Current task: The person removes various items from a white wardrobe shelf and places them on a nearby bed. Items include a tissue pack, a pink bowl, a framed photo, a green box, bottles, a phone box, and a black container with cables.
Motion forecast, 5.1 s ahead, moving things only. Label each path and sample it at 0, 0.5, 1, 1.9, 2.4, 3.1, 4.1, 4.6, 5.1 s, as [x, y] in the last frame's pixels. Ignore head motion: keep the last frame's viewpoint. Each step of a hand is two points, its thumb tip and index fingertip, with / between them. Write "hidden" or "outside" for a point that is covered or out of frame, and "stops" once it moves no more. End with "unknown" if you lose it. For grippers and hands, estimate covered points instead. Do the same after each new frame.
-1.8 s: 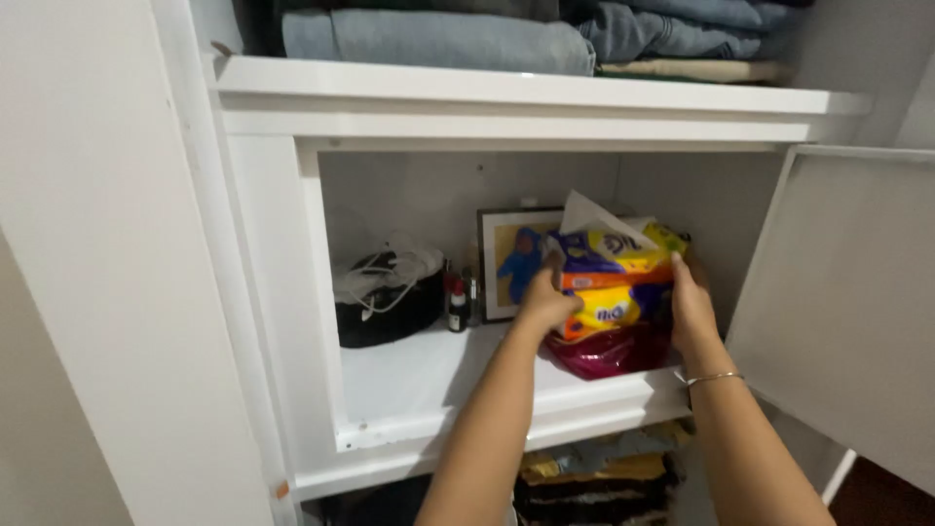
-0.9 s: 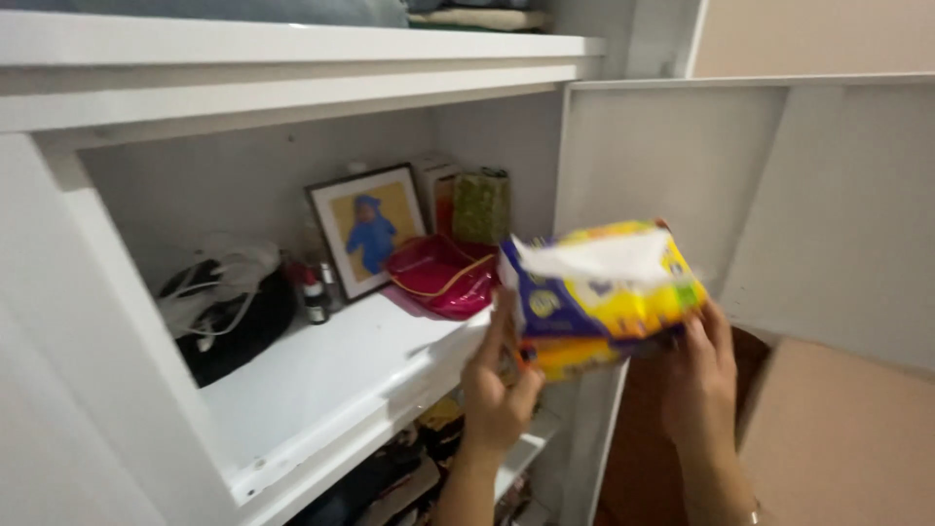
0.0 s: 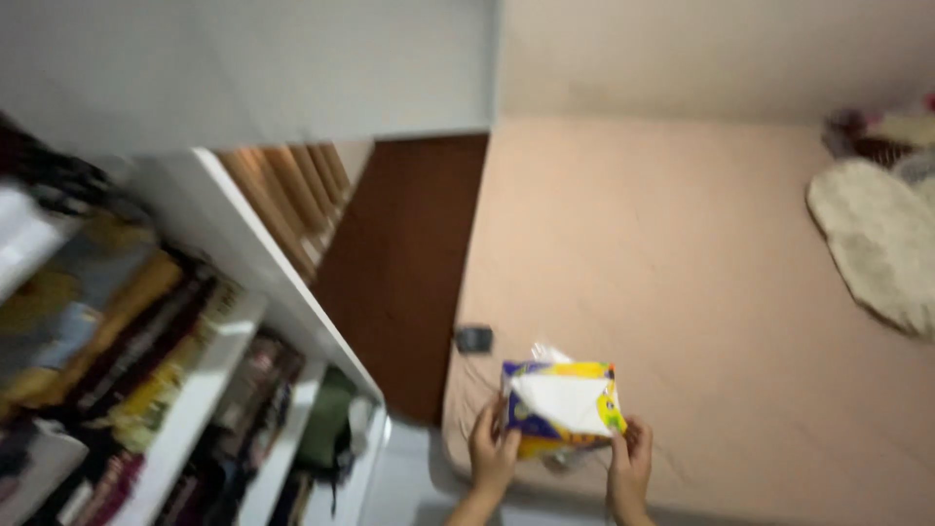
open yellow and purple tissue pack: [561, 400] [636, 406] [664, 395] [675, 358] [622, 363] [598, 368] [574, 419] [559, 440] [510, 423]
sealed yellow Nice tissue pack: [546, 446] [618, 452] [636, 436] [664, 443] [664, 443] [676, 422] [662, 423] stops
left hand: [515, 428]/[500, 392] [591, 398]/[589, 376] [625, 376]/[627, 367] [638, 364]/[629, 343] [596, 366]/[581, 356] [573, 379]/[563, 366] [522, 438]/[516, 441] [466, 520]/[470, 513] [364, 521]/[371, 503]
right hand: [616, 429]/[624, 415] [675, 440]/[692, 432] [694, 429]/[710, 424] [705, 388]/[715, 376] [677, 401]/[673, 401] [669, 415]/[690, 419] [595, 413]/[593, 412] [572, 432]/[567, 425] [517, 409]/[513, 412]

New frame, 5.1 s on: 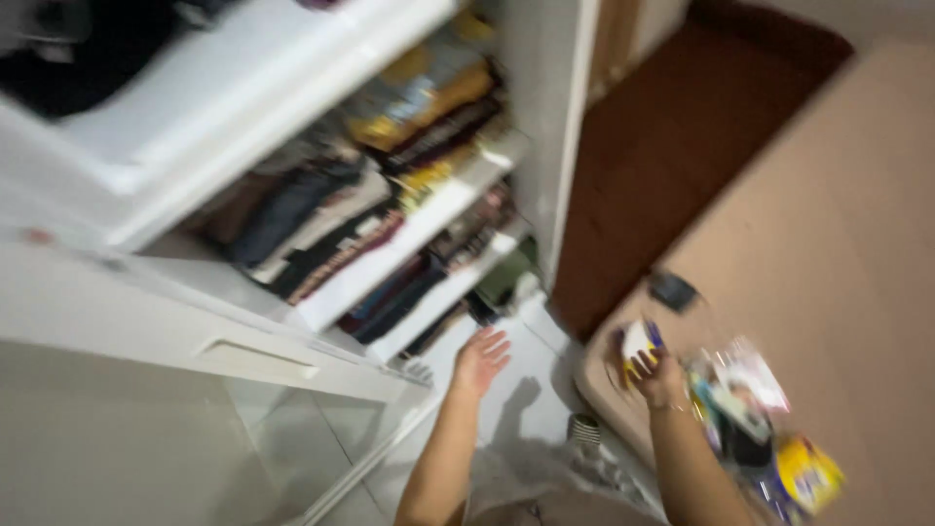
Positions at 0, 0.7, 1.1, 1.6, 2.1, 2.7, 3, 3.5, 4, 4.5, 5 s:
open yellow and purple tissue pack: [638, 351] hidden hidden hidden hidden hidden hidden hidden hidden [591, 318] [591, 318]
translucent pink pouch with gold trim: hidden outside outside outside outside outside outside outside [485, 152] [635, 354] [787, 494]
left hand: [485, 330]/[494, 322] [293, 60]/[294, 34] [174, 18]/outside [156, 23]/[123, 1] [139, 19]/[111, 3] [146, 26]/[125, 12] [145, 27]/[123, 13] [193, 40]/outside [416, 173]/[411, 141] [543, 295]/[551, 287] [622, 366]/[623, 366]
right hand: [655, 344]/[649, 344] [435, 40]/[425, 28] outside outside outside outside outside [279, 32]/outside [465, 248]/[477, 207] [593, 375]/[626, 364] [733, 481]/[778, 485]

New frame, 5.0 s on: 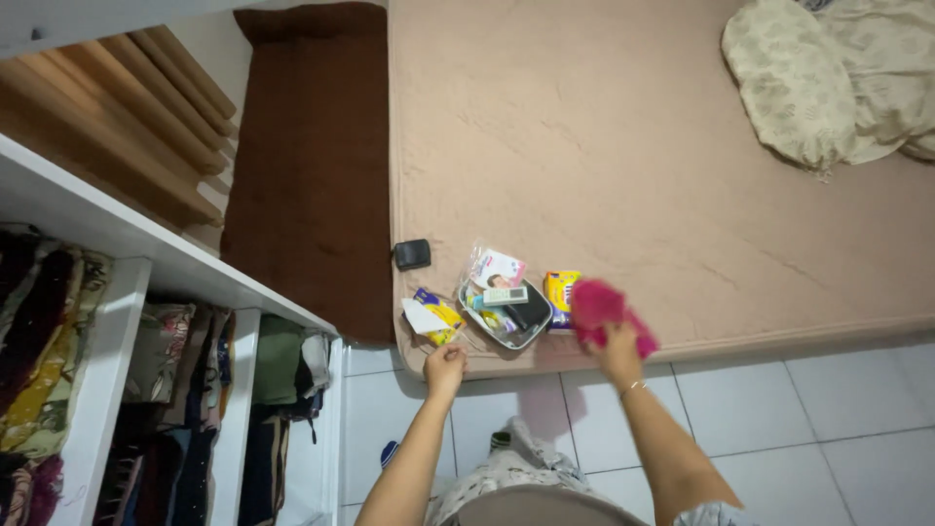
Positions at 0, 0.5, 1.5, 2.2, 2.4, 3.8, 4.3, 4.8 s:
left hand: [465, 346]/[466, 345] [485, 331]/[487, 322] [112, 500]/[34, 449] unknown
right hand: [585, 339]/[602, 316] [578, 347]/[591, 317] [168, 430]/[168, 430] outside outside outside outside outside

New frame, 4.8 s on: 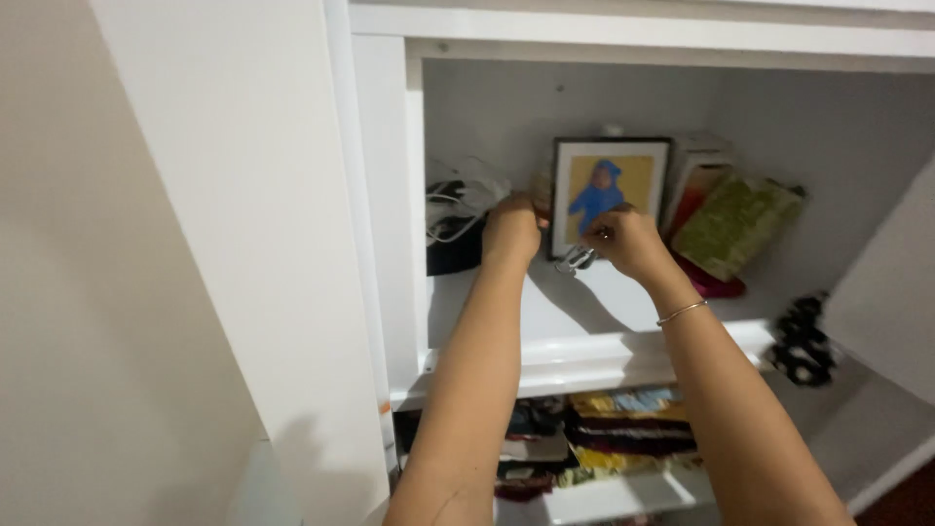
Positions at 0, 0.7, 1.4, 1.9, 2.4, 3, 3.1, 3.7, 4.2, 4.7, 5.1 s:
small dark dropper bottle with red cap: [566, 269] [677, 322] outside outside outside outside stops
small glass spray bottle: [576, 259] [795, 433] outside outside outside outside outside outside stops
left hand: [529, 221]/[536, 212] [686, 300]/[674, 290] outside outside outside outside outside outside outside outside outside/[585, 488]
right hand: [584, 238]/[586, 232] [845, 451]/[855, 437] outside unknown

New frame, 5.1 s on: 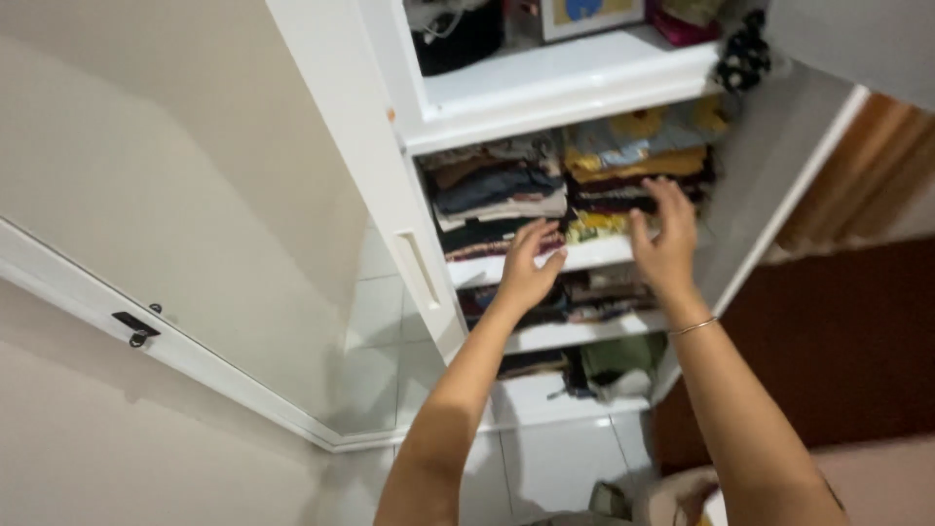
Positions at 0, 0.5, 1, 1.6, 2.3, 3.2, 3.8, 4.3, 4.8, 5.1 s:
framed baby photo: [592, 12] [592, 12] outside outside outside [698, 332] outside outside outside outside
left hand: [561, 250]/[553, 222] [559, 77]/[561, 64] outside outside outside [630, 295]/[639, 293] [722, 455]/[727, 465] [744, 478]/[743, 487] [754, 494]/[755, 503] [768, 470]/[780, 486]
right hand: [636, 212]/[649, 182] [610, 48]/[621, 18] [607, 5]/outside [609, 3]/outside outside/[651, 5] [739, 406]/[731, 404] outside outside outside outside

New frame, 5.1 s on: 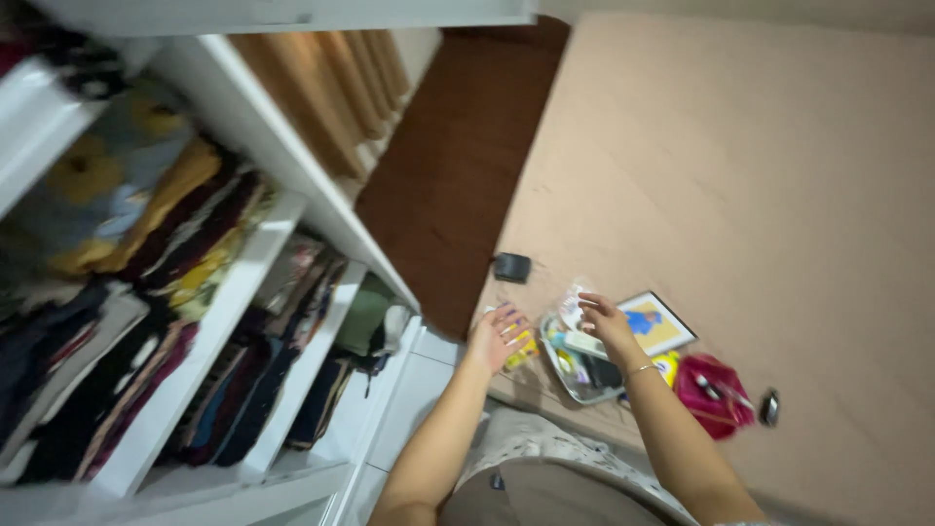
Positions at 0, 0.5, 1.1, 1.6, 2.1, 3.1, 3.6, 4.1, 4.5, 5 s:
green patterned box-shaped pouch: outside outside outside outside outside outside outside outside outside [397, 266]
flat dark pink wallet: outside outside outside outside outside outside outside outside [67, 163] [520, 302]
left hand: [498, 306]/[514, 303] [402, 289]/[413, 280] outside outside outside outside outside outside outside [356, 288]/[351, 278]
right hand: [582, 309]/[578, 295] [451, 280]/[439, 264] [122, 249]/[92, 228] outside outside outside outside outside [143, 219]/[132, 161] [517, 330]/[541, 308]

